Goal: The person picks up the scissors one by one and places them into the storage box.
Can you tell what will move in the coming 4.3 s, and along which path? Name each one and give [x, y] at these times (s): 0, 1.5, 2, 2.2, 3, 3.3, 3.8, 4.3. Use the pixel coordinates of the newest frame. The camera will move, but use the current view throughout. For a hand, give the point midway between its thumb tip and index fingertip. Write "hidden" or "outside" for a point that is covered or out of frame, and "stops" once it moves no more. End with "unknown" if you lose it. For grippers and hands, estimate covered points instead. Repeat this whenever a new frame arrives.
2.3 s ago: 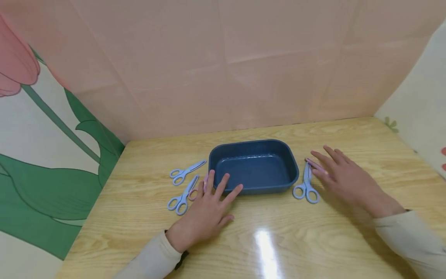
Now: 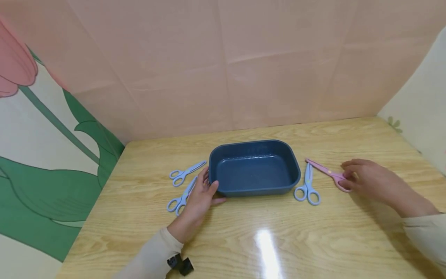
pink scissors: [330, 174] [333, 165] [331, 163] [331, 160] stops
right hand: [350, 183] [356, 171] [352, 168] stops

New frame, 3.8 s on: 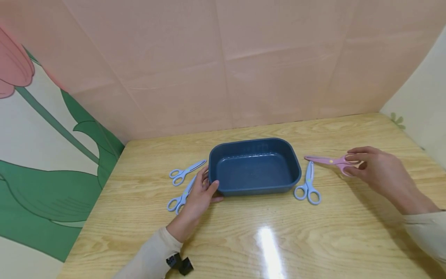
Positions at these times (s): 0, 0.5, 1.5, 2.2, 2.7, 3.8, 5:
pink scissors: [332, 162] [332, 161] [331, 160] [327, 159] [323, 158] [321, 156] [317, 150]
right hand: [354, 165] [353, 167] [352, 167] [349, 166] [343, 162] [342, 160] [339, 155]

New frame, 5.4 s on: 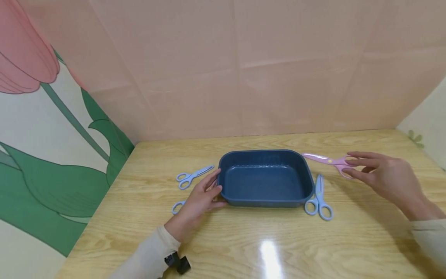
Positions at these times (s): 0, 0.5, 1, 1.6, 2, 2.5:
pink scissors: [332, 161] [327, 163] [318, 164] [310, 166] [301, 167] [297, 170]
left hand: [230, 178] [228, 168] [230, 169] [230, 171] [230, 174] [229, 176]
right hand: [354, 169] [352, 166] [342, 170] [333, 171] [324, 172] [318, 174]

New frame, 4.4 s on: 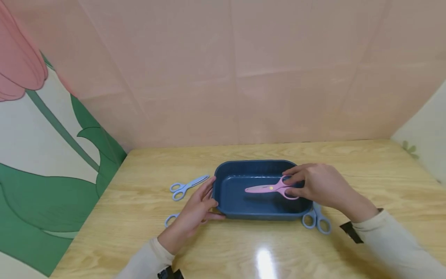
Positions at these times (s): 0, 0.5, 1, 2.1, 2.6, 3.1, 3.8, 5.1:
pink scissors: [273, 188] [277, 190] [276, 191] [275, 196] [275, 196] [274, 196] [274, 201] [274, 201]
right hand: [294, 190] [297, 192] [296, 193] [294, 198] [294, 198] [293, 198] [303, 188] [343, 221]

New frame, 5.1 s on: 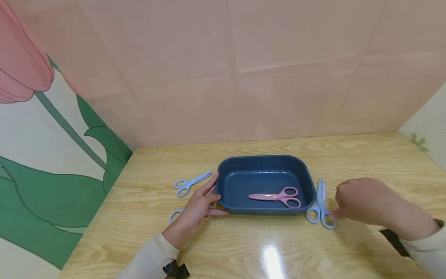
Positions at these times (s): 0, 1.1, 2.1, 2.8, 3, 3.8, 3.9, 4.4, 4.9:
light blue scissors: [321, 205] [335, 211] [339, 203] [337, 195] [338, 193] [335, 187] [336, 185] [336, 181] [335, 181]
right hand: [347, 216] [362, 203] [361, 208] [359, 200] [358, 198] [354, 188] [354, 186] stops

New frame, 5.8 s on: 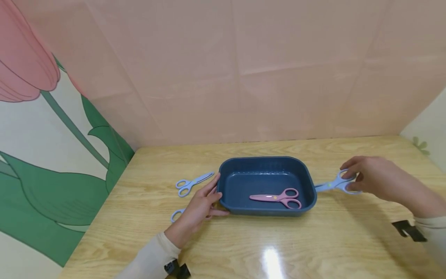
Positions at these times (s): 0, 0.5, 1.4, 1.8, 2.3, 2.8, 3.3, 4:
light blue scissors: [335, 184] [335, 184] [335, 183] [336, 184] [337, 185] [335, 176] [335, 170] [338, 165]
right hand: [352, 188] [352, 187] [351, 186] [352, 186] [353, 188] [354, 179] [356, 172] [357, 166]

